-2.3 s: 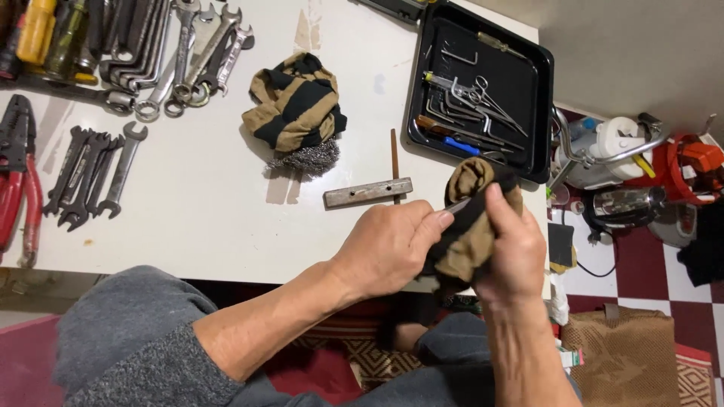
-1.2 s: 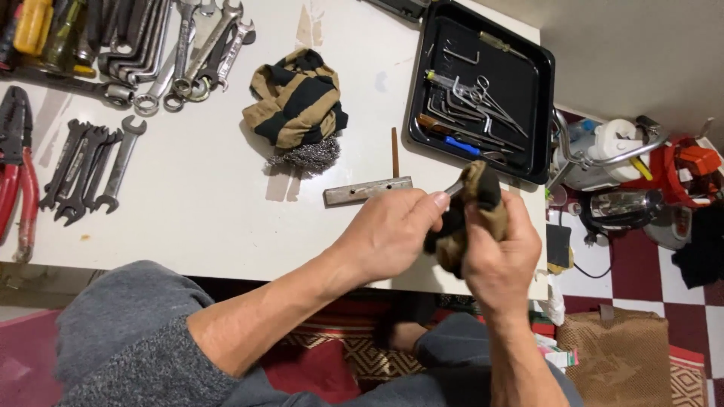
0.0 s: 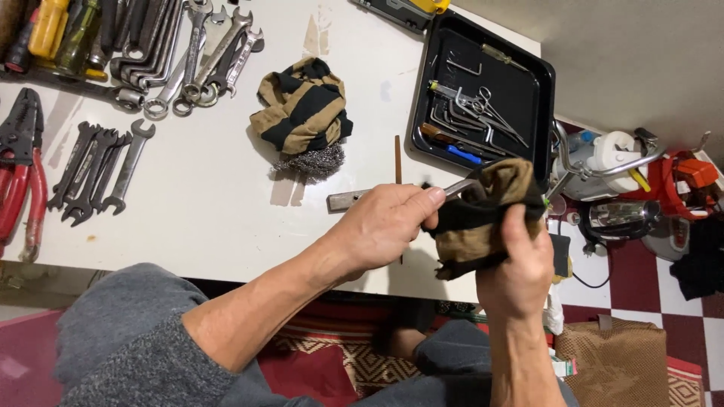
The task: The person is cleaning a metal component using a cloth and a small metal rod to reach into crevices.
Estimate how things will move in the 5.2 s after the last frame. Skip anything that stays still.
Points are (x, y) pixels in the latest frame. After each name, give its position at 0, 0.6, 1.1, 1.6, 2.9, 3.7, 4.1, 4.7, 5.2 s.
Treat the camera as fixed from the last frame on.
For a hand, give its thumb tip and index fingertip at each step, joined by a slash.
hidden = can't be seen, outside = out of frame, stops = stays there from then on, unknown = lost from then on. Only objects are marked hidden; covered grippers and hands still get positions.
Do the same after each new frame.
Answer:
tan and black striped cloth: (484, 217) (483, 225) (476, 229) (488, 226) (473, 241) (480, 257) (503, 249) (477, 250) (449, 255)
large dark hex key: (455, 189) (459, 198) (451, 202) (444, 194) (455, 213) (463, 216) (455, 203) (461, 205) (452, 199)
left hand: (434, 187)/(432, 231) (447, 247)/(442, 239) (443, 205)/(429, 207) (428, 183)/(426, 202) (453, 236)/(447, 228) (450, 238)/(457, 224) (447, 222)/(452, 214) (443, 219)/(452, 203) (447, 219)/(453, 225)
right hand: (517, 208)/(497, 187) (512, 207)/(500, 211) (504, 211)/(497, 214) (530, 217)/(518, 201) (502, 208)/(485, 213) (538, 214)/(503, 204) (575, 214)/(537, 189) (507, 224)/(496, 210) (447, 268)/(442, 237)

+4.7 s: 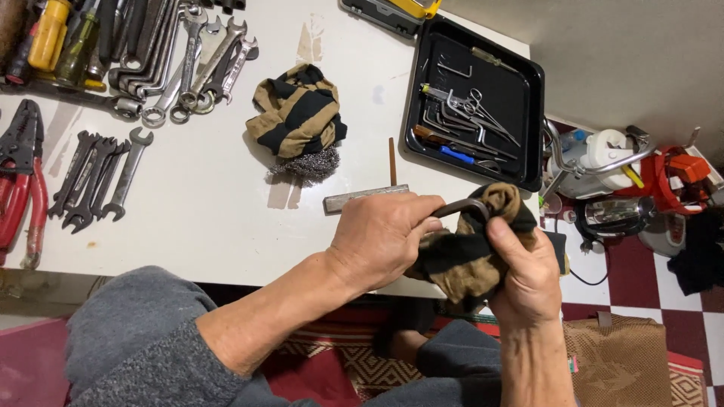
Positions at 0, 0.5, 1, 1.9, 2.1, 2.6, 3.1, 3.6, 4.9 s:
tan and black striped cloth: (473, 251) (444, 257) (498, 232) (469, 228) (484, 217) (483, 228) (468, 233) (451, 250) (495, 230)
large dark hex key: (455, 208) (445, 201) (465, 204) (452, 218) (449, 224) (449, 221) (445, 225) (477, 207) (465, 236)
left hand: (437, 222)/(446, 206) (441, 221)/(447, 227) (454, 230)/(452, 222) (445, 223)/(453, 219) (441, 223)/(452, 220) (443, 212)/(450, 229) (441, 217)/(448, 226) (450, 240)/(452, 224) (456, 273)/(459, 231)
right hand: (500, 225)/(490, 212) (443, 270)/(437, 239) (533, 211)/(505, 215) (460, 226)/(478, 198) (488, 200)/(498, 198) (492, 215)/(488, 211) (477, 235)/(470, 214) (463, 245)/(454, 226) (509, 211)/(506, 206)

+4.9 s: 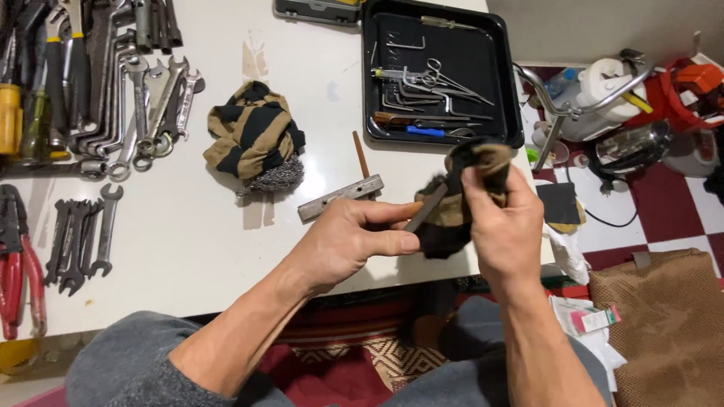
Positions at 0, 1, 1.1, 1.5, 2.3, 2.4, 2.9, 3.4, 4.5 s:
tan and black striped cloth: (458, 198) (483, 191) (482, 188) (457, 204) (469, 191) (470, 193) (437, 205) (421, 218) (426, 213)
large dark hex key: (425, 210) (430, 195) (427, 193) (421, 211) (431, 204) (430, 206) (408, 206) (432, 186) (431, 186)
left hand: (421, 249)/(422, 207) (397, 196)/(411, 209) (393, 193)/(409, 208) (403, 202)/(415, 216) (387, 175)/(423, 211) (385, 177)/(426, 215) (397, 184)/(406, 225) (394, 185)/(403, 221) (404, 193)/(408, 227)
right hand: (468, 175)/(463, 171) (503, 168)/(496, 161) (486, 180)/(485, 166) (461, 190)/(460, 166) (480, 182)/(492, 170) (480, 181)/(491, 172) (431, 198)/(427, 192) (440, 215)/(422, 184) (440, 204)/(424, 185)

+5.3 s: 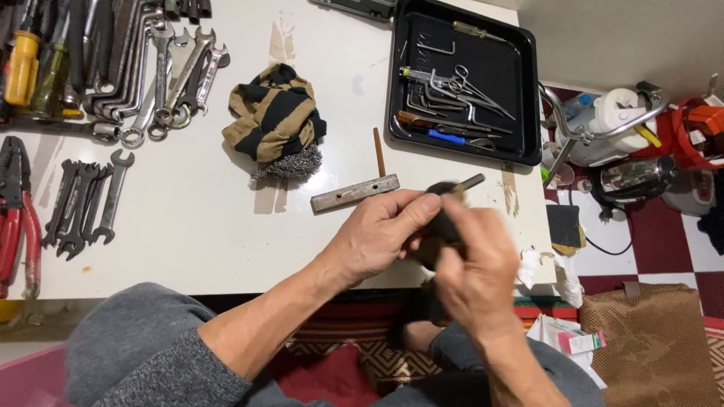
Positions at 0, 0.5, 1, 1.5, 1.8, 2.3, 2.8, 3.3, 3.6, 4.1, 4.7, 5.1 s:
tan and black striped cloth: (439, 226) (462, 240) (416, 257) (492, 223) (492, 217) (460, 243) (471, 235) (459, 220) (448, 221) (490, 212) (461, 210) (436, 207)
large dark hex key: (462, 187) (442, 188) (447, 192) (452, 184) (450, 192) (434, 182) (392, 166) (396, 180) (357, 149) (410, 186) (441, 205) (437, 215)
left hand: (440, 196)/(440, 220) (416, 185)/(431, 215) (423, 199)/(419, 226) (415, 200)/(441, 184) (429, 223)/(453, 195) (407, 164)/(422, 170) (391, 156)/(410, 170) (429, 197)/(421, 201) (393, 154)/(382, 167) (411, 188)/(421, 194) (426, 212)/(434, 218) (433, 218)/(435, 234)
right hand: (452, 237)/(439, 199) (488, 222)/(489, 176) (434, 238)/(416, 206) (556, 206)/(525, 179) (504, 205)/(539, 169) (477, 212)/(484, 195) (526, 189)/(511, 176) (501, 193)/(492, 167) (491, 219)/(481, 188) (542, 194)/(510, 173) (473, 206)/(480, 186) (460, 221)/(446, 180)

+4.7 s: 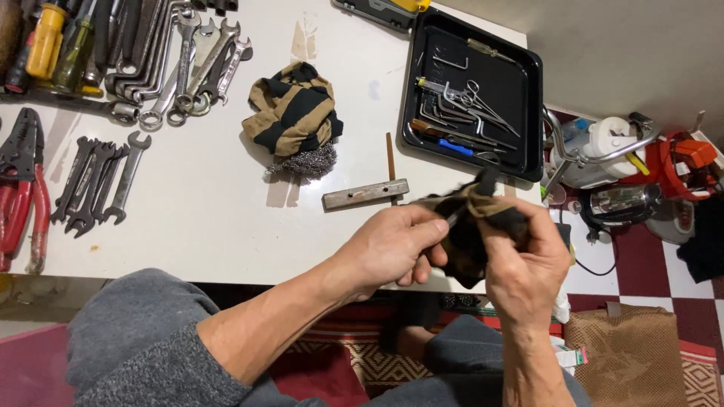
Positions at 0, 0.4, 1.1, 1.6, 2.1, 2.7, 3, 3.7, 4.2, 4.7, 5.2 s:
tan and black striped cloth: (473, 226) (447, 221) (495, 213) (431, 197) (454, 223) (479, 212) (444, 199) (472, 239) (481, 220) (442, 210) (441, 225)
large dark hex key: (452, 219) (448, 229) (442, 204) (427, 219) (441, 222) (436, 199) (442, 210) (456, 236) (453, 204) (450, 218) (471, 224)
left hand: (439, 225)/(444, 232) (445, 232)/(444, 248) (428, 226)/(429, 245) (431, 225)/(423, 247) (440, 235)/(435, 255) (416, 220)/(429, 235) (438, 226)/(451, 248) (450, 247)/(452, 268) (434, 227)/(446, 243) (444, 228)/(448, 249) (453, 248)/(446, 270)
right hand: (484, 223)/(494, 204) (469, 237)/(460, 195) (539, 203)/(530, 190) (445, 235)/(442, 194) (469, 210)/(460, 205) (512, 207)/(503, 194) (464, 220)/(473, 184) (492, 238)/(507, 223) (508, 210)/(500, 195) (493, 211)/(478, 201) (474, 212)/(482, 212)

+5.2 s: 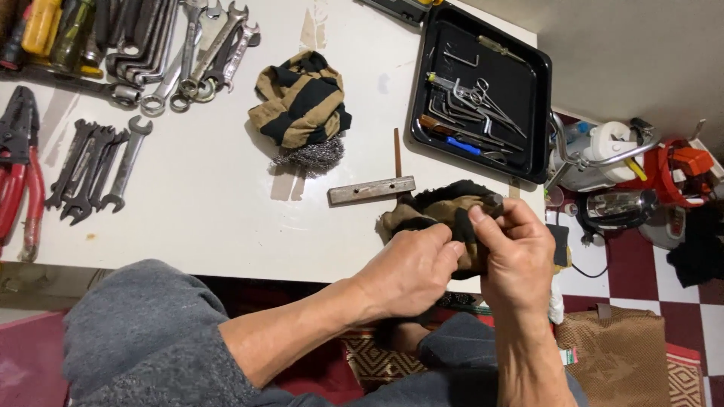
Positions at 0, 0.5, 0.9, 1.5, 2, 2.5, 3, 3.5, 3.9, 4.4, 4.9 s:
tan and black striped cloth: (443, 220) (454, 218) (464, 230) (459, 228) (473, 204) (486, 215) (471, 227) (476, 242) (490, 243) (496, 236) (483, 228)
large dark hex key: (475, 220) (474, 225) (479, 227) (476, 223) (472, 230) (476, 231) (465, 239) (473, 242) (483, 257) (493, 231) (478, 225)
left hand: (457, 245)/(448, 266) (464, 239)/(453, 257) (460, 242)/(456, 265) (455, 241)/(448, 264) (466, 235)/(471, 255) (459, 231)/(466, 260) (453, 242)/(457, 270) (462, 237)/(461, 269) (475, 255)/(465, 283) (466, 231)/(459, 259) (462, 231)/(457, 266)
right hand: (479, 208)/(486, 208) (497, 211)/(490, 203) (490, 215)/(494, 212) (490, 214)/(493, 207) (511, 210)/(507, 201) (523, 204)/(517, 193) (494, 204)/(493, 201) (518, 202)/(506, 200) (530, 220)/(517, 211) (539, 236)/(526, 206) (508, 201)/(498, 208)

